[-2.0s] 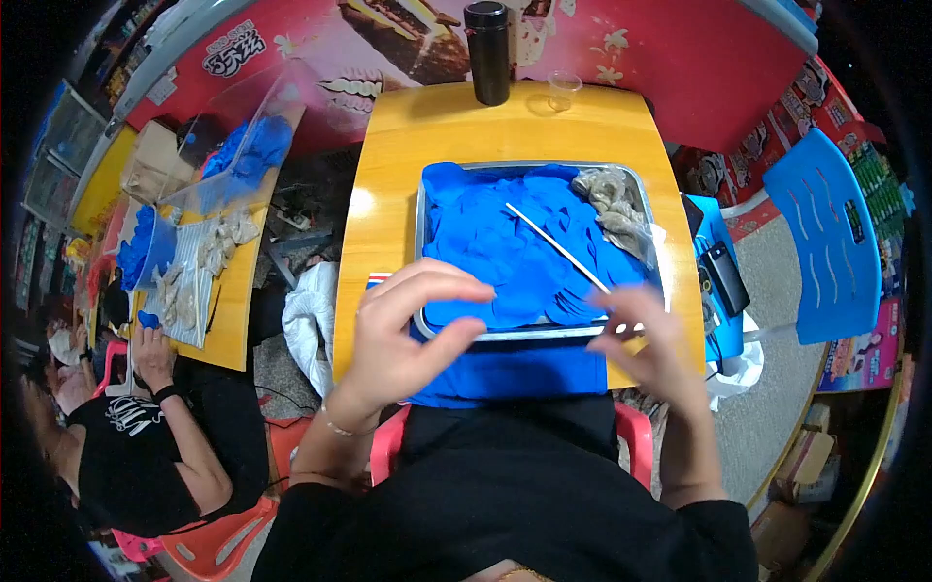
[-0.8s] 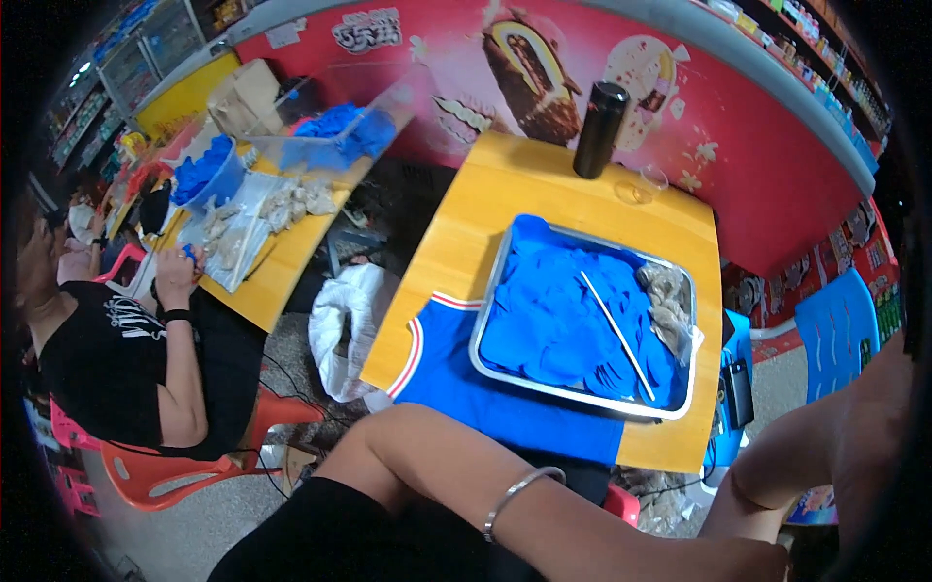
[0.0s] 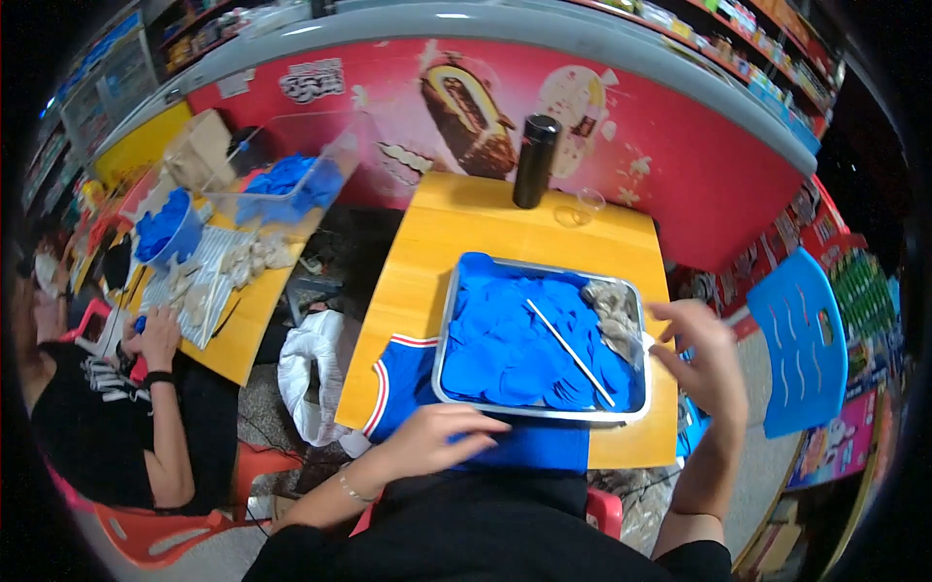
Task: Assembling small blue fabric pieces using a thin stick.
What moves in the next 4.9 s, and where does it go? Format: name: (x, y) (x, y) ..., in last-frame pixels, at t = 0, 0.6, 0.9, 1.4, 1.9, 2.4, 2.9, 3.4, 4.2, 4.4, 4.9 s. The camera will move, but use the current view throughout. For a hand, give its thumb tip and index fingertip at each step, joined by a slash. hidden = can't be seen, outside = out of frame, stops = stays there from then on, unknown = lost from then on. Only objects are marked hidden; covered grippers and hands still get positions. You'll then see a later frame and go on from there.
translucent beige mesh piece: hidden (616, 325) (600, 323) (551, 355) (535, 354) (571, 354) (564, 359) (575, 358) (609, 384) (641, 373) (645, 377)
left hand: (493, 442)/(505, 427) (481, 402)/(488, 391) (514, 385)/(517, 355) (543, 358)/(542, 337) (553, 357)/(547, 337) (550, 376)/(555, 353) (554, 363)/(552, 350) (567, 358)/(555, 337) (597, 384)/(596, 372) (599, 401)/(598, 384) (508, 366)/(501, 342)
right hand: (659, 348)/(661, 314) (622, 333)/(625, 317) (617, 310)/(613, 309) (573, 342)/(572, 312) (526, 368)/(536, 321) (568, 335)/(569, 324) (579, 343)/(579, 334) (600, 347)/(603, 340) (627, 351)/(629, 347) (653, 347)/(655, 348) (669, 361)/(676, 356)

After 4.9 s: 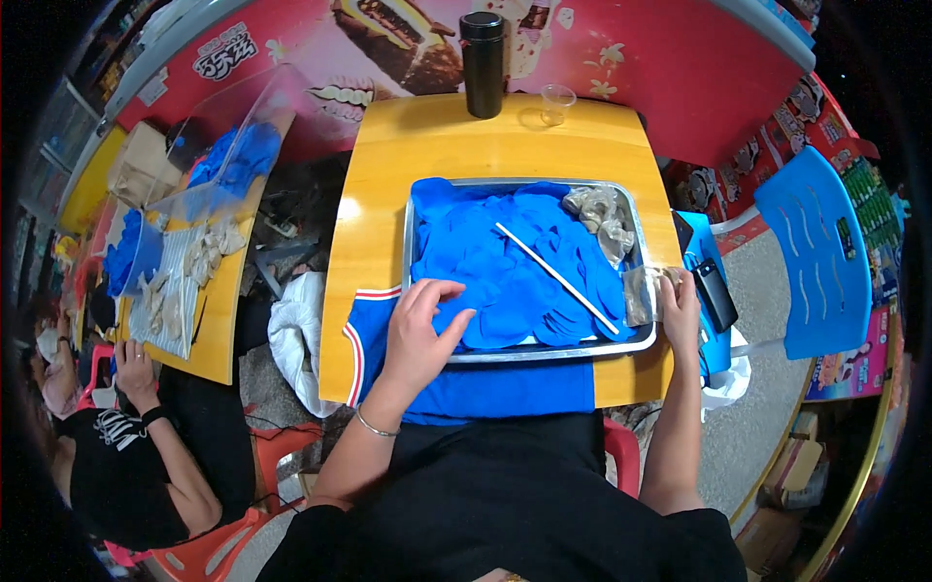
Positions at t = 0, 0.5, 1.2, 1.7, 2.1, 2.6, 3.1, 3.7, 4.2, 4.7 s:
small blue fabric piece: hidden hidden (463, 326) (479, 302) (482, 311) (482, 316) (494, 316) (496, 307) (493, 296) (485, 294)
left hand: (475, 312)/(462, 285) (453, 302)/(446, 266) (457, 285)/(460, 270) (502, 322)/(485, 303) (504, 330)/(484, 315) (496, 318)/(482, 305) (504, 315)/(489, 299) (496, 307)/(489, 306) (491, 304)/(489, 302) (487, 299)/(480, 290)
right hand: (668, 273)/(675, 266) (584, 296)/(584, 288) (495, 324)/(486, 306) (505, 314)/(501, 310) (502, 327)/(505, 318) (498, 316)/(499, 311) (503, 318)/(500, 303) (515, 295)/(512, 281) (511, 294)/(508, 283) (505, 293)/(507, 288)

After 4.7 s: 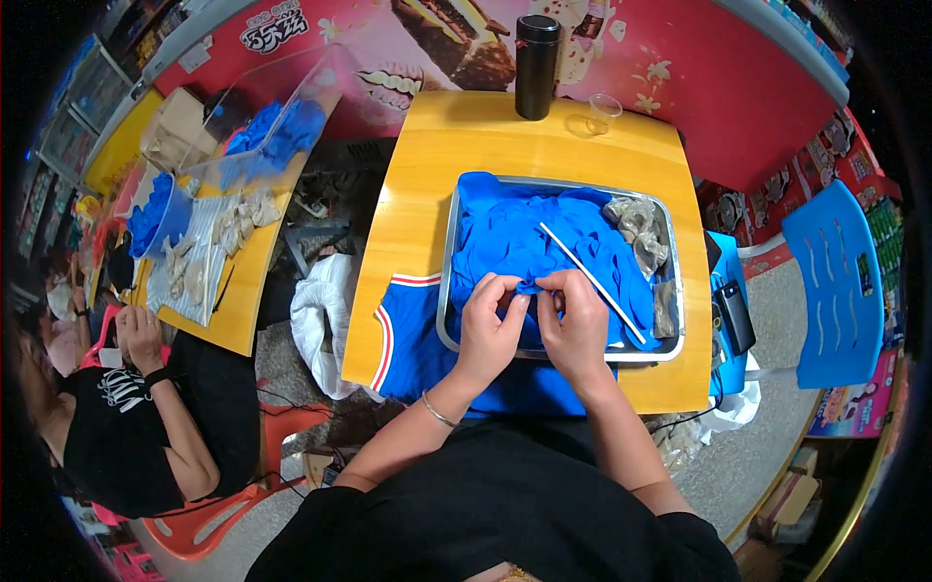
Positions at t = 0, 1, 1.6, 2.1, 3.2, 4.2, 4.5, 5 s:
small blue fabric piece: (527, 288) (520, 296) (523, 302) (511, 295) (518, 296) (522, 318) (526, 316) (527, 301)
left hand: (528, 293)/(521, 284) (513, 282)/(513, 281) (542, 308)/(525, 305) (518, 288)/(509, 280) (516, 296)/(519, 287) (524, 307)/(521, 310) (527, 312)/(536, 307) (524, 303)/(536, 285)
right hand: (546, 289)/(550, 284) (555, 298)/(564, 290) (540, 299)/(538, 284) (550, 287)/(554, 283) (538, 301)/(541, 297) (536, 291)/(546, 285) (537, 292)/(545, 286) (534, 317)/(545, 286)

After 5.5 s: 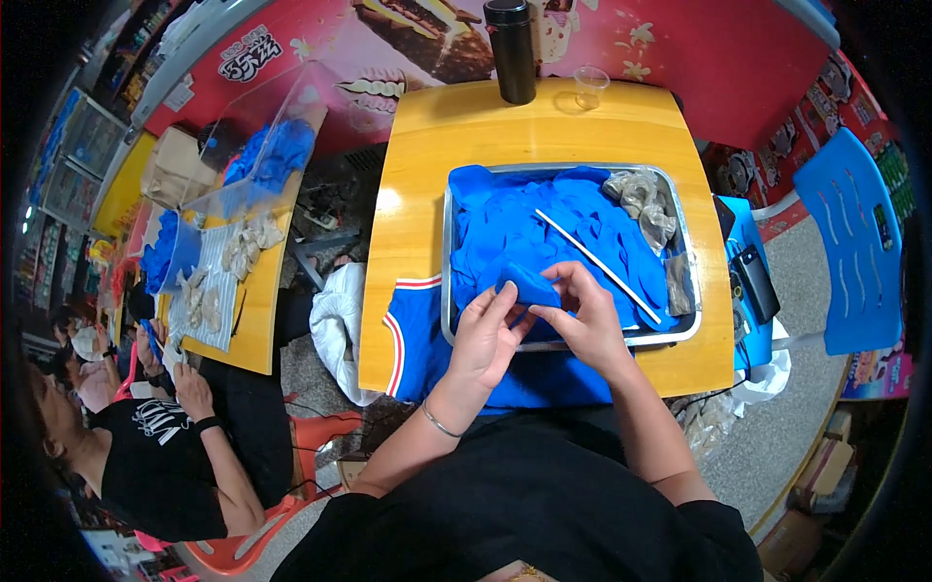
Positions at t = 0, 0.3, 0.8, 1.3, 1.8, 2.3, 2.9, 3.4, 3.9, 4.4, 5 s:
thin white stick: (599, 265) (599, 265) (582, 255) (573, 305) (557, 321) (541, 320) (539, 326) (542, 320) (536, 338) (528, 324) (571, 341)
small blue fabric piece: (529, 288) (548, 284) (492, 277) (482, 274) (498, 292) (497, 297) (498, 302) (502, 294) (490, 317) (487, 320) (475, 355)
left hand: (505, 281)/(523, 277) (512, 290)/(493, 263) (488, 262)/(500, 249) (461, 257)/(481, 242) (499, 273)/(503, 252) (496, 281)/(515, 249) (465, 286)/(503, 254) (490, 288)/(509, 268) (490, 289)/(500, 268) (500, 279)/(512, 282) (525, 307)/(536, 311)
right hand: (540, 303)/(551, 272) (564, 299)/(570, 262) (599, 270)/(600, 251) (595, 307)/(591, 297) (553, 322)/(549, 309) (547, 324)/(544, 311) (541, 325)/(540, 314) (548, 326)/(543, 311) (539, 339)/(532, 325) (547, 323)/(541, 314) (546, 350)/(530, 346)

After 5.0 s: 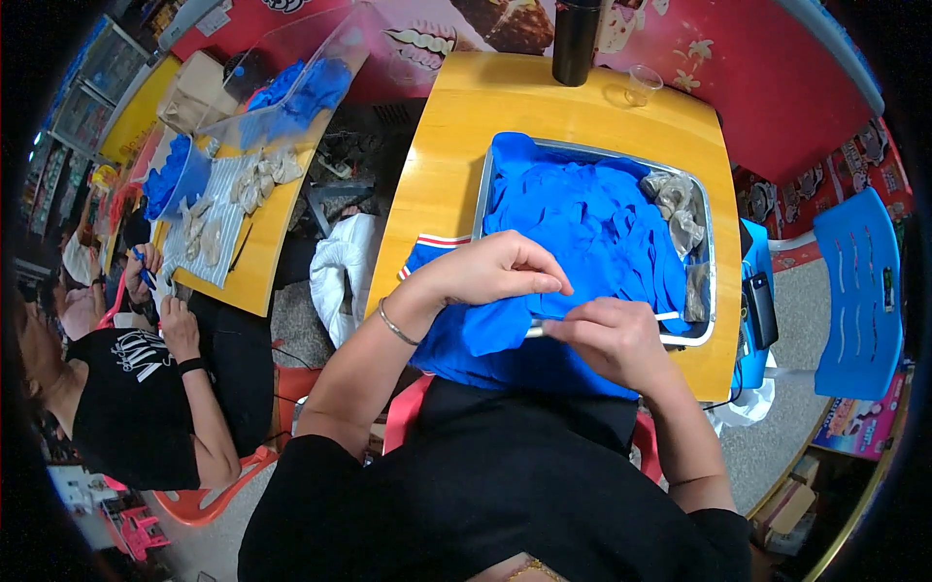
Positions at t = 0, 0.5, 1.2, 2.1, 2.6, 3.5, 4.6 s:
thin white stick: (600, 324) (574, 307) (555, 300) (561, 310) (547, 322) (557, 302) (559, 325)
small blue fabric piece: (499, 323) (538, 279) (517, 283) (521, 283) (505, 280) (511, 287) (526, 299)
left hand: (560, 282)/(567, 288) (535, 257)/(556, 236) (521, 260)/(541, 260) (522, 269)/(549, 252) (460, 248)/(517, 236) (503, 275)/(540, 260) (552, 305)/(566, 292)
right hand: (571, 330)/(558, 323) (582, 311)/(575, 300) (565, 312)/(563, 299) (562, 308)/(557, 296) (554, 325)/(548, 310) (562, 309)/(563, 297) (555, 322)/(550, 311)

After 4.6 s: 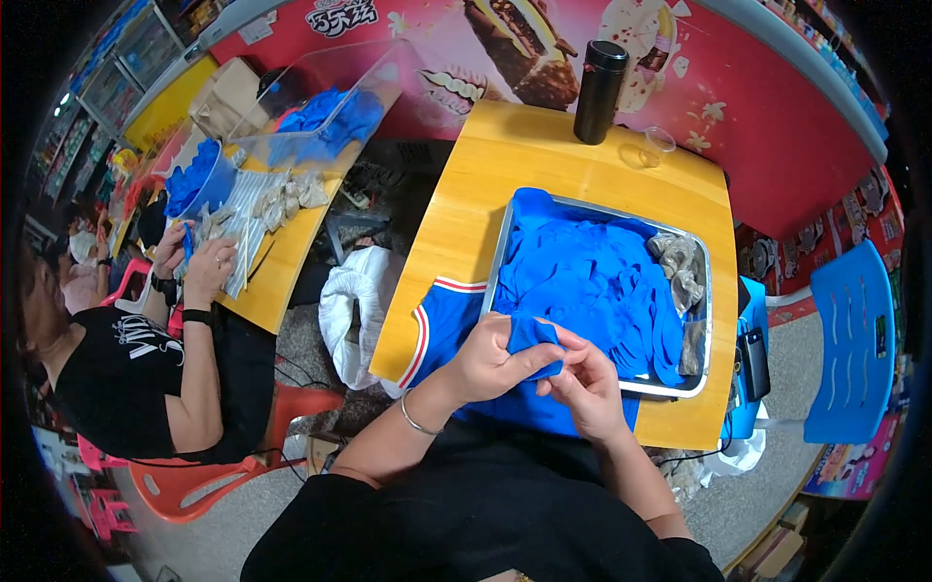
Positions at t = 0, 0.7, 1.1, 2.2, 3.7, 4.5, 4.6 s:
thin white stick: (562, 370) (575, 363) (581, 346) (568, 369) (553, 375) stops
left hand: (559, 351)/(571, 341) (522, 343)/(561, 312) (527, 343)/(517, 246) (527, 345)/(537, 325) (544, 343)/(561, 318) (535, 325)/(550, 285) (535, 325)/(553, 294)
right hand: (558, 367)/(555, 357) (573, 360)/(575, 345) (592, 353)/(589, 336) (575, 376)/(569, 361) (560, 380)/(555, 367) (565, 388)/(556, 381) (564, 386)/(554, 378)

